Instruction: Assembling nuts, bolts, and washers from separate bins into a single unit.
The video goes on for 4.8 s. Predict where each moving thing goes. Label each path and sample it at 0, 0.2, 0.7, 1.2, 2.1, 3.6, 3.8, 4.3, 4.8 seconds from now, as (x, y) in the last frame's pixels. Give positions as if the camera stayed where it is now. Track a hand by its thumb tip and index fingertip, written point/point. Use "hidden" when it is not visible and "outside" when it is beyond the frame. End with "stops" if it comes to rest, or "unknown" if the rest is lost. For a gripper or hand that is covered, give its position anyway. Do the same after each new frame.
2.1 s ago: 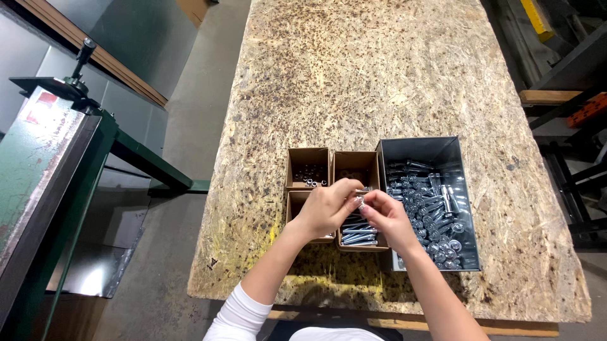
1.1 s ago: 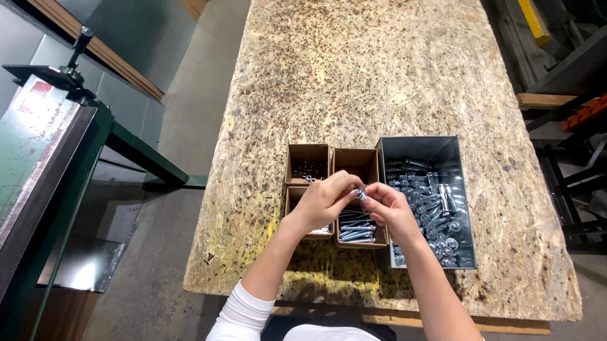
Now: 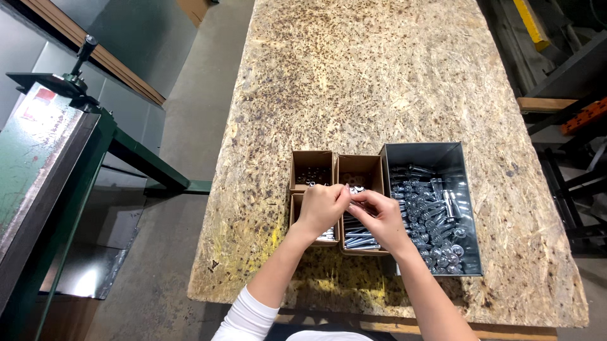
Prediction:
steel anchor bolt: (354, 203) (350, 198) (349, 193) (352, 187) (363, 193) (397, 191) (387, 195) (362, 198) (373, 184)
steel anchor sleeve: hidden hidden hidden hidden (364, 195) (397, 192) (387, 196) (360, 197) hidden
left hand: (349, 188)/(338, 205) (348, 182)/(335, 205) (346, 185)/(344, 181) (332, 172)/(326, 171) (328, 172)/(323, 173) (363, 188)/(362, 185) (381, 177)/(384, 175) (349, 198)/(346, 195) (319, 215)/(316, 217)
right hand: (349, 207)/(348, 199) (344, 205)/(344, 192) (344, 196)/(344, 184) (349, 194)/(349, 178) (361, 199)/(361, 187) (399, 196)/(393, 187) (389, 194)/(387, 184) (361, 188)/(355, 193) (377, 186)/(372, 182)

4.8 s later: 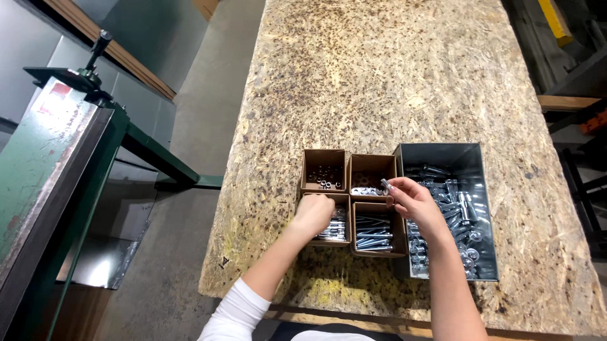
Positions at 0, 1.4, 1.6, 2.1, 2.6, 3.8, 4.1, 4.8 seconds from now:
steel anchor bolt: hidden hidden hidden hidden hidden (380, 195) (369, 198) (361, 195)
flat steel washer: hidden hidden hidden hidden hidden (378, 195) (366, 197) hidden
left hand: (329, 215)/(326, 217) (349, 205)/(341, 206) (355, 196)/(353, 196) (375, 195)/(375, 194) (369, 198)/(370, 198) (370, 198)/(377, 187) (364, 192)/(357, 196) (361, 183)/(347, 193)
right hand: (390, 188)/(385, 184) (384, 229)/(376, 225) (419, 214)/(413, 205) (447, 206)/(444, 192) (440, 203)/(438, 193) (384, 194)/(373, 196) (370, 198)/(359, 202) (364, 194)/(355, 197)

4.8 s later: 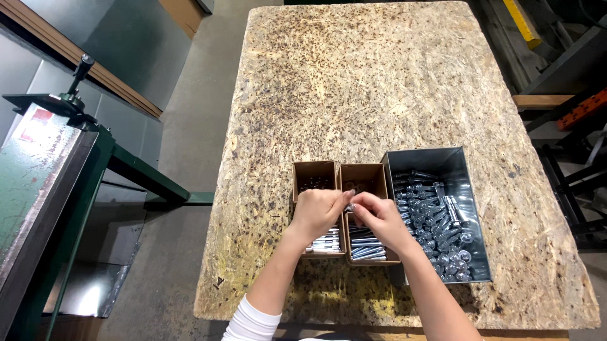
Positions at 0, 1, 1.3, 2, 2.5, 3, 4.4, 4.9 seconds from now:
steel anchor bolt: (351, 207) (360, 209) (361, 212) (355, 206) (356, 210) (356, 204) (370, 190) (381, 191)
flat steel washer: hidden hidden (356, 203) hidden hidden (354, 203) (367, 187) (372, 181)
steel anchor sleeve: hidden hidden (363, 215) hidden hidden hidden (372, 192) (381, 191)
left hand: (349, 194)/(337, 205) (356, 198)/(344, 207) (355, 198)/(352, 195) (353, 188)/(344, 200) (354, 194)/(339, 204) (352, 196)/(350, 195) (352, 176)/(356, 170) (373, 184)/(378, 175)
right hand: (354, 205)/(345, 209) (357, 205)/(350, 211) (359, 203)/(353, 209) (350, 209)/(347, 199) (350, 210)/(349, 200) (356, 206)/(354, 198) (372, 192)/(370, 186) (384, 194)/(379, 190)

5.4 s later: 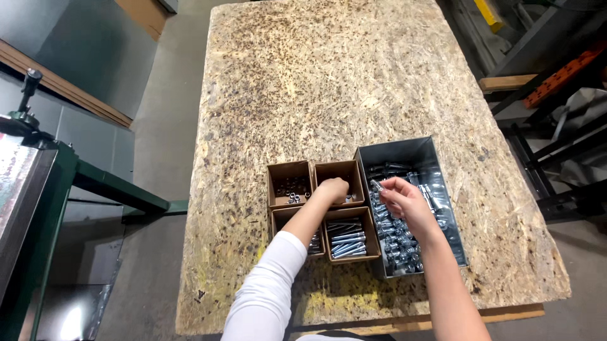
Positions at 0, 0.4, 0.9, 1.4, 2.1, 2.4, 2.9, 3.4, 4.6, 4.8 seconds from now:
steel anchor bolt: (377, 187) (368, 198) (315, 209) (338, 199) (342, 223) hidden hidden hidden hidden hidden
steel anchor bolt: hidden hidden hidden hidden hidden hidden hidden hidden (399, 192) (366, 214)
flat steel washer: hidden hidden hidden hidden hidden hidden hidden hidden (397, 187) (360, 209)
steel anchor sleeve: (378, 188) (368, 199) (306, 209) hidden hidden hidden hidden hidden hidden hidden
steel anchor sleeve: hidden hidden hidden hidden hidden hidden hidden hidden (400, 194) (367, 214)
left hand: (343, 196)/(342, 194) (354, 189)/(357, 182) (297, 211)/(298, 207) (306, 236)/(300, 235) (306, 228)/(298, 225) (301, 220)/(292, 224) (315, 224)/(307, 228) (328, 214)/(330, 209) (346, 219)/(348, 209) (354, 214)/(359, 201)
right hand: (381, 191)/(377, 185) (367, 182)/(358, 185) (319, 201)/(316, 206) (343, 201)/(338, 203) (347, 227)/(345, 221) (344, 226)/(340, 224) (348, 230)/(341, 229) (405, 172)/(402, 162) (412, 176)/(403, 168) (365, 198)/(359, 179)

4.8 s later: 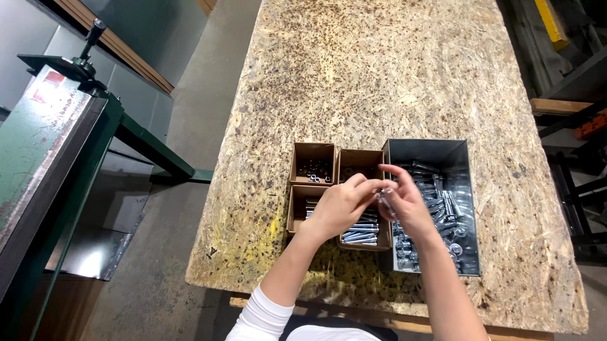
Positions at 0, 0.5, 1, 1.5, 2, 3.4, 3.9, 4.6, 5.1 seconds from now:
steel anchor bolt: (387, 201) (352, 188) (350, 186) (349, 188) (345, 184) (345, 180) (349, 173) (367, 167) (364, 167)
small hex nut: (380, 193) (364, 189) (346, 184) (346, 185) (341, 182) hidden hidden hidden hidden
flat steel washer: (382, 195) (365, 190) (349, 185) (348, 187) (343, 184) hidden hidden (362, 164) (358, 163)
steel anchor sleeve: (388, 203) hidden hidden hidden hidden (346, 180) (350, 173) (369, 169) (367, 170)
left hand: (376, 196)/(383, 185) (348, 181)/(342, 185) (344, 182)/(347, 178) (345, 180)/(344, 179) (341, 175)/(344, 170) (339, 162)/(329, 177) (341, 159)/(335, 163) (321, 173)/(319, 173) (360, 172)/(369, 155)
right hand: (388, 186)/(385, 167) (349, 193)/(342, 184) (349, 189)/(343, 187) (349, 191)/(342, 188) (346, 185)/(339, 179) (338, 184)/(335, 174) (344, 175)/(342, 166) (363, 172)/(366, 161) (361, 172)/(361, 163)

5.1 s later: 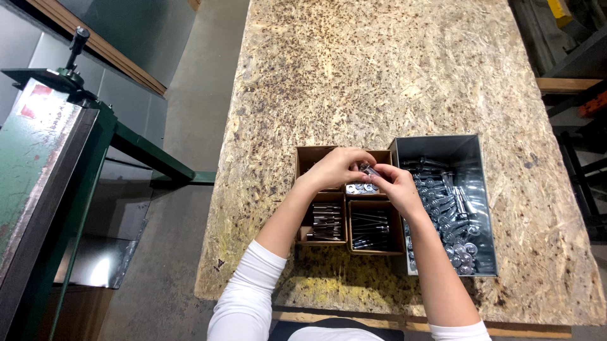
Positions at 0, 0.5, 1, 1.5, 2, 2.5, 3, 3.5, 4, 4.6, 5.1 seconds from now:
steel anchor bolt: (372, 171) (412, 172) (415, 177) (371, 196) (376, 191) (373, 211) hidden hidden hidden hidden hidden
steel anchor bolt: hidden hidden hidden hidden hidden hidden hidden hidden hidden (440, 203) (452, 185)
steel anchor sleeve: (375, 173) (413, 173) (416, 178) (369, 196) hidden hidden hidden hidden hidden hidden hidden
left hand: (368, 179)/(376, 160) (367, 183)/(370, 174) (380, 175)/(378, 166) (359, 198)/(356, 192) (320, 222)/(319, 221) (327, 221)/(323, 218) (323, 213)/(325, 216) (327, 211)/(329, 216) (337, 206)/(341, 210) (340, 200)/(346, 204) (344, 198)/(350, 201)
right hand: (369, 177)/(368, 167) (412, 180)/(409, 167) (412, 187)/(414, 167) (361, 206)/(366, 191) (379, 200)/(377, 190) (379, 221)/(373, 211) (371, 229)/(366, 229) (380, 231)/(371, 227) (455, 209)/(453, 197) (430, 205)/(433, 199) (452, 184)/(446, 182)

